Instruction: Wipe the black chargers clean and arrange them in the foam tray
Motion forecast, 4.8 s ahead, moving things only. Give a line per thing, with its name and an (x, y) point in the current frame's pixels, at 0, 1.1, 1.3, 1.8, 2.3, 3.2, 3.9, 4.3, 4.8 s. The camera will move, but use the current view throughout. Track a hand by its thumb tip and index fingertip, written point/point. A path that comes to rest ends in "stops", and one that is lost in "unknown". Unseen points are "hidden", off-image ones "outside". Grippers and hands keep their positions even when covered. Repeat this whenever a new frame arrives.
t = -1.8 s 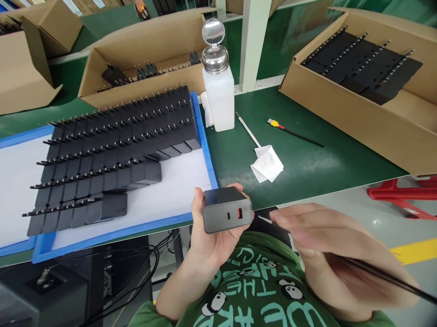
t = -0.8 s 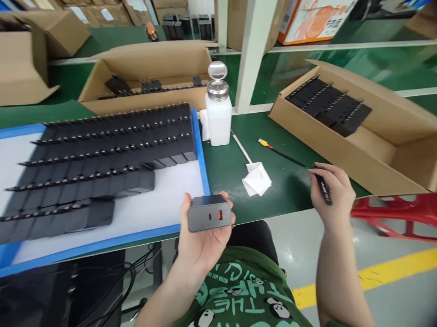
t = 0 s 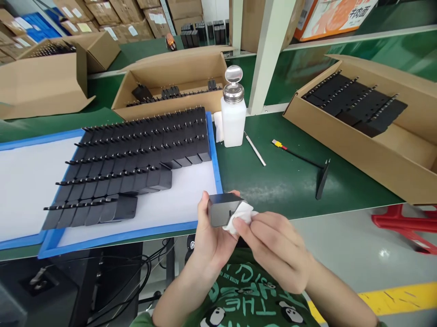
black USB charger: (225, 210) (220, 214) (213, 216) (211, 229) (217, 234) (222, 241) (223, 243) (222, 242) (221, 228)
black tweezers: (322, 179) (322, 179) (322, 179) (361, 197) (330, 292) (337, 299) (340, 311) (348, 297) (308, 178)
white cleaning wipe: (240, 218) (274, 223) (256, 184) stops
left hand: (207, 186)/(233, 195) (201, 192)/(231, 194) (195, 192)/(224, 194) (205, 210)/(215, 199) (210, 215)/(219, 202) (212, 221)/(224, 208) (212, 222)/(225, 211) (213, 223)/(225, 210) (216, 210)/(228, 203)
right hand: (264, 240)/(242, 232) (286, 224)/(274, 219) (305, 183)/(302, 172) (352, 189)/(355, 177) (285, 263)/(276, 256) (285, 265)/(279, 256) (284, 270)/(279, 267) (300, 269)/(291, 267) (317, 192)/(304, 171)

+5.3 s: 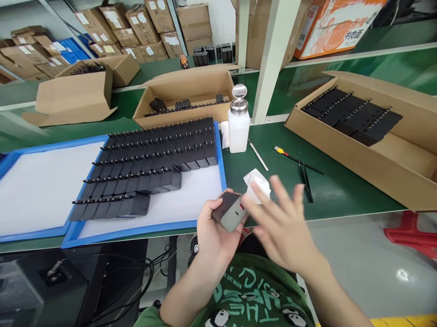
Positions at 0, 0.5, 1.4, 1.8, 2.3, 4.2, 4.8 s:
black USB charger: (230, 211) (270, 219) (271, 226) (275, 222) (272, 227) (413, 143) hidden
left hand: (221, 199)/(229, 195) (271, 261)/(248, 185) (229, 207)/(242, 193) (270, 214)/(272, 201) (268, 217)/(268, 205) (197, 224)/(201, 228) (161, 207)/(166, 202)
right hand: (257, 231)/(247, 201) (262, 240)/(271, 194) (271, 234)/(271, 203) (279, 228)/(280, 199) (275, 233)/(274, 204) (389, 163)/(425, 116) (355, 105)/(350, 117)

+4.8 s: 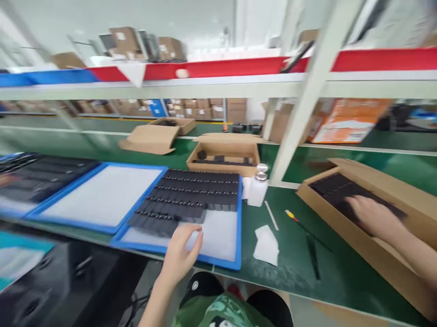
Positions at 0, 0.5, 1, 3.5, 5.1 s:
white cleaning wipe: (266, 245) (266, 245) (266, 245) (340, 246) (323, 234)
row of five black chargers: (154, 224) (153, 225) (149, 225) (158, 225) (280, 255)
left hand: (197, 235)/(200, 232) (160, 244)/(157, 211) (153, 235)/(149, 212) (156, 233)/(157, 211) (280, 315)/(276, 313)
right hand: (345, 194)/(346, 201) (201, 250)/(197, 229) (155, 235)/(162, 218) (288, 240)/(292, 224) unknown

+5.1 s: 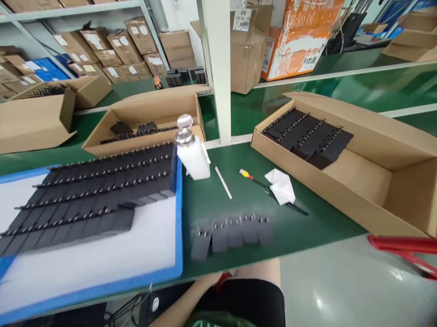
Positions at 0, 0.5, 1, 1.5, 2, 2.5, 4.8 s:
white cleaning wipe: (281, 186) (281, 186) (281, 186) (281, 186) (280, 184) (292, 178) (271, 243)
row of five black chargers: (232, 234) (232, 234) (232, 234) (239, 231) (242, 228) (236, 226) (242, 230)

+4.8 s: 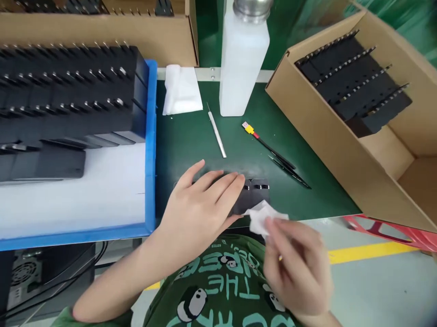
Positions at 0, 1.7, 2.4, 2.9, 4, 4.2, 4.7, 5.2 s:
white cleaning wipe: (265, 218) (231, 215) (198, 210) (311, 206) (315, 210) (283, 195) (271, 202) (339, 191)
left hand: (236, 204)/(244, 181) (206, 209)/(206, 181) (173, 203)/(187, 178) (214, 211)/(215, 172) (262, 210)/(269, 173) (260, 201)/(268, 176) (240, 201)/(244, 177) (261, 233)/(271, 216)
right hand: (258, 253)/(251, 226) (229, 236)/(212, 216) (184, 234)/(173, 217) (312, 203)/(305, 187) (319, 214)/(325, 195) (288, 215)/(283, 201) (268, 216)/(263, 206) (336, 181)/(335, 165)

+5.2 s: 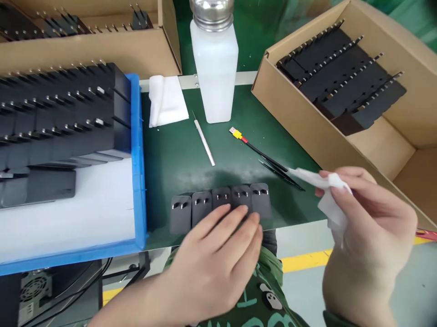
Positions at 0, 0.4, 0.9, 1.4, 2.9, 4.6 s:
white cleaning wipe: (329, 194) (208, 191) (245, 177) (275, 179) (251, 177) (218, 158)
row of five black chargers: (221, 205) (217, 207) (219, 206) (220, 203) (222, 198) (211, 202)
left hand: (248, 245)/(259, 227) (255, 230)/(270, 217) (252, 228)/(268, 215) (251, 228)/(268, 214) (254, 223)/(269, 214) (203, 252)/(220, 242)
right hand: (323, 186)/(320, 171) (230, 176)/(212, 194) (264, 176)/(241, 193) (295, 182)/(270, 189) (254, 182)/(251, 180) (198, 170)/(213, 172)

